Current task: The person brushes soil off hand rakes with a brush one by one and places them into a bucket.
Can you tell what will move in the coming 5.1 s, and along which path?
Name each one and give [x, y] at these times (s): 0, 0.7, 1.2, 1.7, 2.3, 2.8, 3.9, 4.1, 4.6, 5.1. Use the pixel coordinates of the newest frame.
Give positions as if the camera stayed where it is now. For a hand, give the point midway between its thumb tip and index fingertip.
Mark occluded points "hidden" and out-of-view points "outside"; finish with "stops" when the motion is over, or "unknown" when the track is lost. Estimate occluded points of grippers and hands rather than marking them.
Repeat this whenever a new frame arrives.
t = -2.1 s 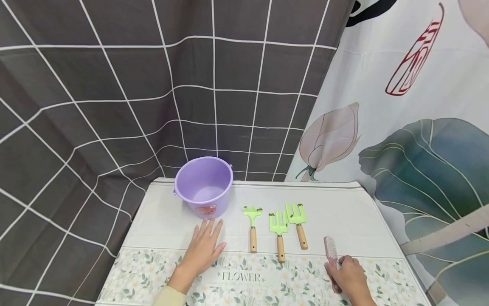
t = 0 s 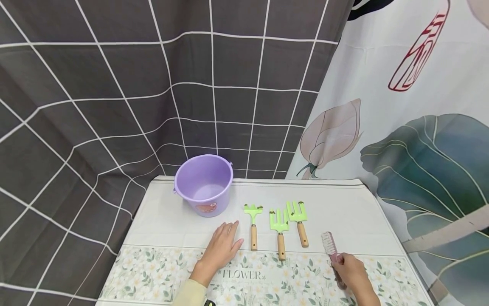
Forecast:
pink scrubbing brush: [333, 257] [334, 250] [333, 244] [330, 239] [325, 239] [321, 241] [322, 243] [321, 244] [320, 241] [320, 239]
left hand: [242, 231] [243, 229] [247, 227] [252, 230] [256, 232] [256, 236] [257, 231] [256, 234] [255, 228] [255, 230]
right hand: [340, 267] [340, 260] [337, 250] [334, 245] [328, 246] [323, 248] [324, 250] [323, 250] [323, 247] [324, 241]

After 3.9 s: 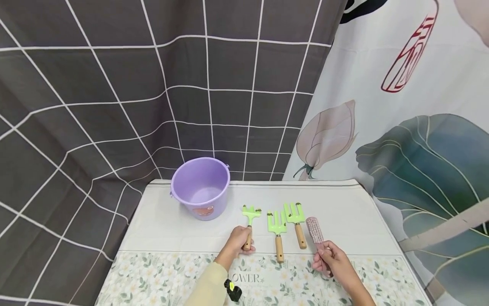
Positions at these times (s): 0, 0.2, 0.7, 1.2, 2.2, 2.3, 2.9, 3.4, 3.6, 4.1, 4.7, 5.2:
pink scrubbing brush: [319, 244] [318, 245] [318, 242] [318, 240] [315, 232] [314, 232] [307, 228] [303, 228] [300, 227] [294, 225] [290, 224] [289, 223]
green hand rake with wooden handle: [250, 225] [250, 226] [250, 225] [248, 225] [254, 225] [255, 225] [258, 226] stops
left hand: [255, 233] [254, 236] [253, 230] [253, 232] [258, 231] [259, 232] [264, 231] [267, 229] stops
right hand: [322, 250] [321, 251] [321, 247] [322, 242] [321, 236] [319, 236] [309, 230] [305, 230] [302, 230] [296, 226] stops

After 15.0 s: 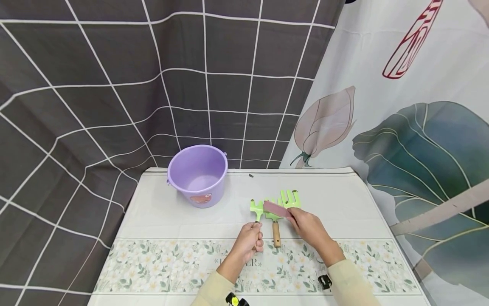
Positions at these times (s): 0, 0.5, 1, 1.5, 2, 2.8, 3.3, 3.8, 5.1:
right hand: [291, 216] [289, 215] [295, 210] [289, 219] [296, 212] [301, 219] [295, 221] [299, 214] [285, 210]

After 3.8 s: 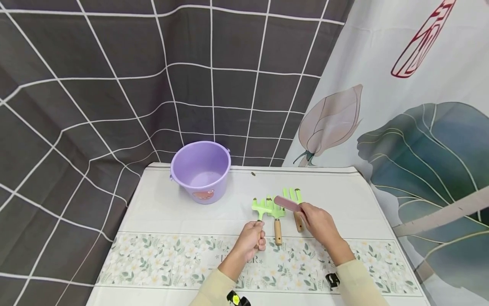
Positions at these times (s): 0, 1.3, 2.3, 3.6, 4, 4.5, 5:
pink scrubbing brush: [299, 209] [284, 206] [282, 208] [293, 202] [299, 210] [306, 207] [307, 205]
left hand: [267, 225] [271, 229] [271, 228] [268, 226] [263, 220] [259, 218] [258, 220]
right hand: [302, 213] [288, 208] [285, 211] [296, 206] [302, 214] [309, 211] [310, 210]

